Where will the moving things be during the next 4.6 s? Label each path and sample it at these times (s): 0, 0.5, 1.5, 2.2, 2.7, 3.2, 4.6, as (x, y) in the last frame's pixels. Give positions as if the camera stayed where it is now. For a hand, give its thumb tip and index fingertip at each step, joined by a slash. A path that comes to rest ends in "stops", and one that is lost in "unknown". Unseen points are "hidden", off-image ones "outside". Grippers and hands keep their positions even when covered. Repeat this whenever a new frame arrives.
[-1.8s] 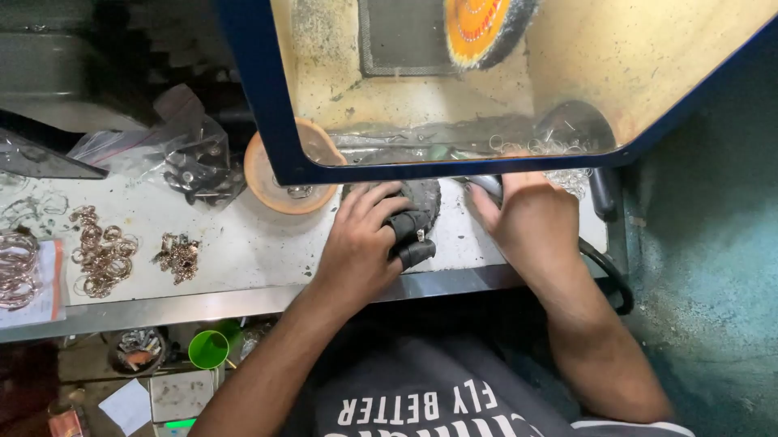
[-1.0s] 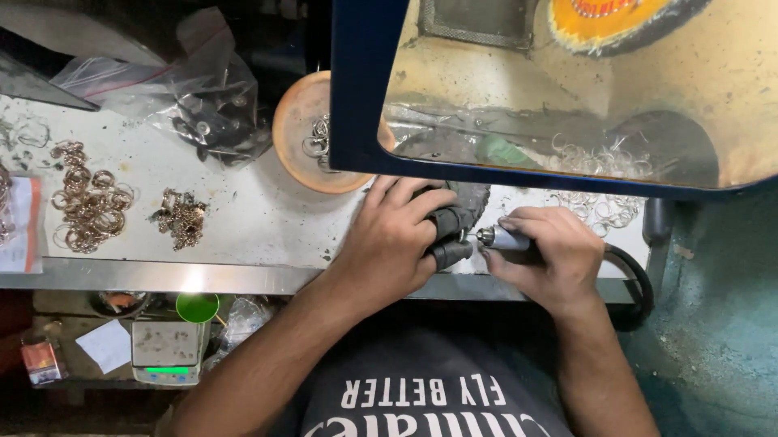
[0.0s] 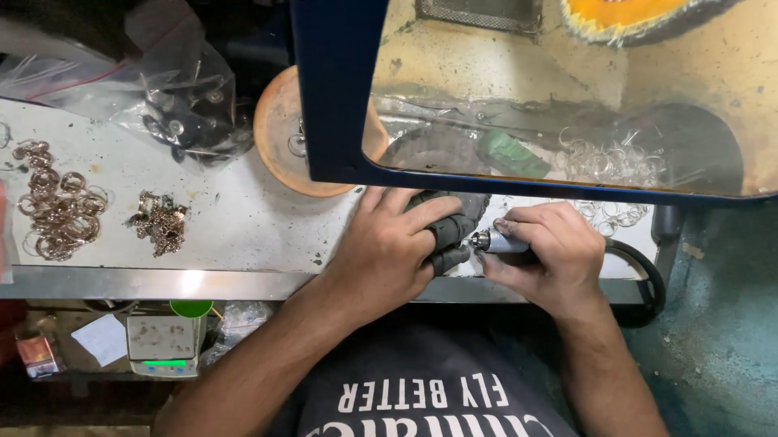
left hand: (432, 253)/(427, 250) (423, 255)/(427, 246) (414, 251)/(420, 248) (426, 246)/(423, 252) (426, 246)/(429, 247) (414, 249)/(427, 247) (420, 252)/(432, 238)

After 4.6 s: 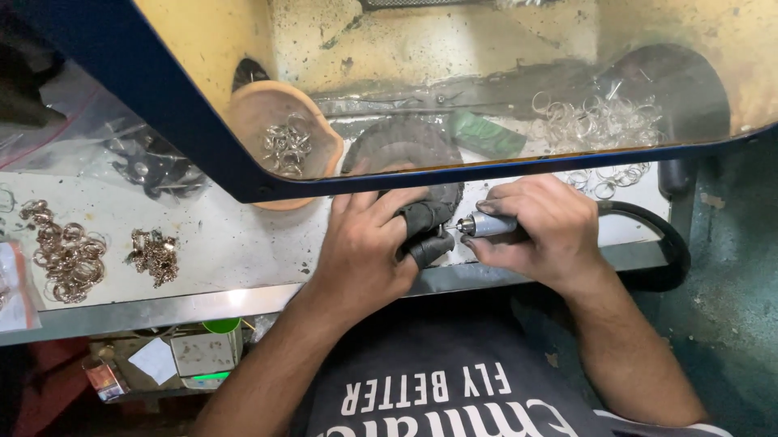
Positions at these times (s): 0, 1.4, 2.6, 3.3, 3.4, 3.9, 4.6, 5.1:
left hand: (399, 246)/(408, 231) (400, 250)/(408, 236) (412, 241)/(406, 237) (411, 241)/(418, 224) (414, 240)/(417, 226) (401, 245)/(402, 239) (402, 245)/(406, 234) (405, 243)/(424, 213)

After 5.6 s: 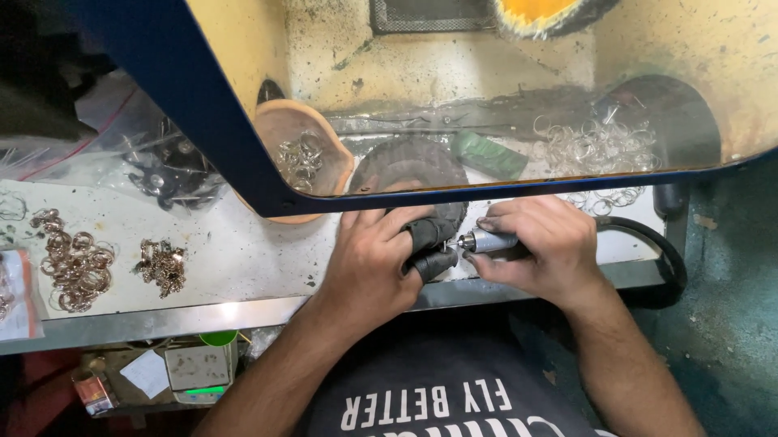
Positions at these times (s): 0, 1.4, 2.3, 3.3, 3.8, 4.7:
gray rotary polishing handpiece: (494, 240) (561, 229) (549, 233) (551, 236) (553, 239) (574, 180)
silver ring: (445, 245) hidden (427, 216) (377, 272) hidden hidden
left hand: (402, 262)/(412, 250) (467, 279)/(436, 240) (415, 234)/(447, 211) (391, 283)/(361, 253) (341, 270)/(297, 225) (397, 300)/(401, 270)
right hand: (470, 247)/(490, 227) (533, 224)/(568, 216) (518, 236)/(556, 219) (525, 238)/(558, 222) (530, 231)/(558, 224) (549, 181)/(571, 138)

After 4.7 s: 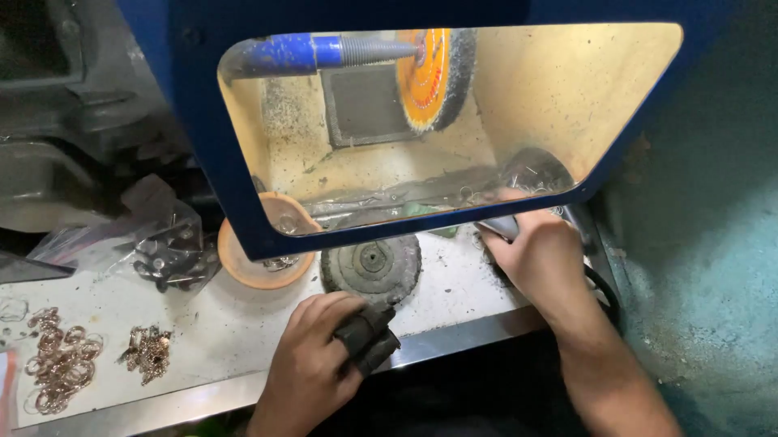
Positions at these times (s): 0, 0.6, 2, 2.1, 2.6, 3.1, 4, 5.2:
gray rotary polishing handpiece: (501, 226) (430, 274) (440, 257) (450, 257) (446, 255) (471, 234) (469, 277) (452, 281)
left hand: (371, 345)/(370, 312) (387, 348)/(369, 316) (384, 319)/(378, 305) (387, 317)/(379, 305) (398, 309)/(384, 301) (412, 306)/(386, 293) (382, 317)/(378, 307) (363, 315)/(369, 314)
right hand: (483, 230)/(489, 196) (428, 290)/(412, 251) (420, 283)/(428, 238) (433, 280)/(435, 241) (432, 272)/(456, 234) (462, 242)/(491, 237) (456, 284)/(470, 264) (435, 299)/(445, 273)

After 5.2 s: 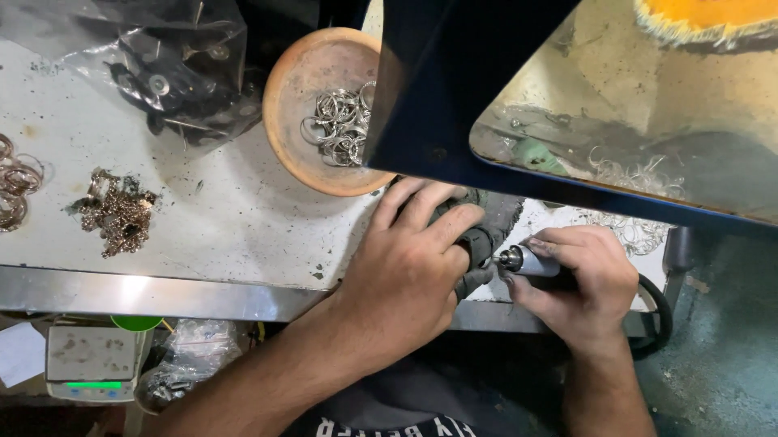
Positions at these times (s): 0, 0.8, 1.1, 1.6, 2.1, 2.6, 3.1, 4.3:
gray rotary polishing handpiece: (537, 261) (556, 263) (532, 259) (531, 260) (533, 258) (531, 263) (594, 255) (567, 225)
left hand: (433, 272)/(445, 275) (435, 261)/(451, 270) (445, 260)/(455, 269) (444, 259)/(452, 271) (434, 270)/(450, 272) (451, 263)/(451, 272) (438, 265)/(450, 270) (449, 267)/(465, 248)
right hand: (505, 272)/(532, 247) (521, 269)/(562, 249) (502, 271)/(530, 245) (501, 270)/(528, 246) (503, 269)/(532, 245) (501, 278)/(529, 251) (555, 259)/(607, 239) (483, 261)/(596, 217)

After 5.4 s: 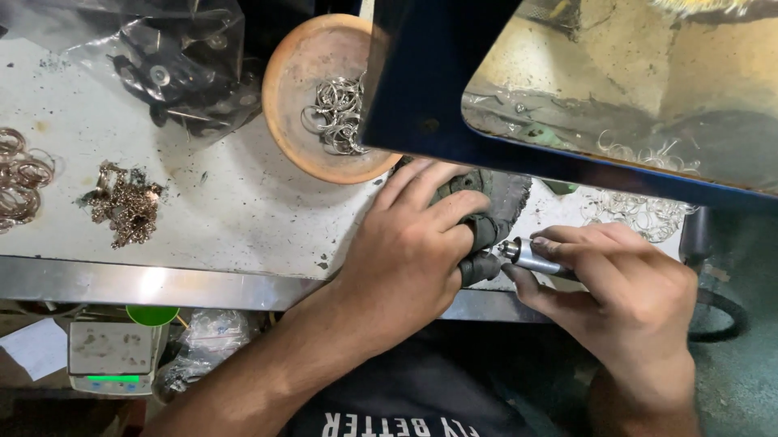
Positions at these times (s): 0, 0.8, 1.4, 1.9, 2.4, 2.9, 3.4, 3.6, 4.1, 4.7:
gray rotary polishing handpiece: (537, 256) (537, 257) (536, 258) (537, 261) (552, 259) (528, 253) (568, 232) (564, 228) (590, 231) (546, 262)
silver ring: (494, 251) (480, 253) (488, 251) (490, 251) (479, 251) (480, 251) (483, 252) (480, 254) (482, 248) (478, 248)
right hand: (507, 260)/(547, 253) (506, 268)/(544, 252) (511, 255)/(543, 254) (525, 270)/(556, 253) (521, 263)/(557, 246) (497, 258)/(536, 248) (514, 233)/(600, 203) (501, 245)/(596, 200) (576, 230)/(620, 222) (520, 264)/(556, 248)

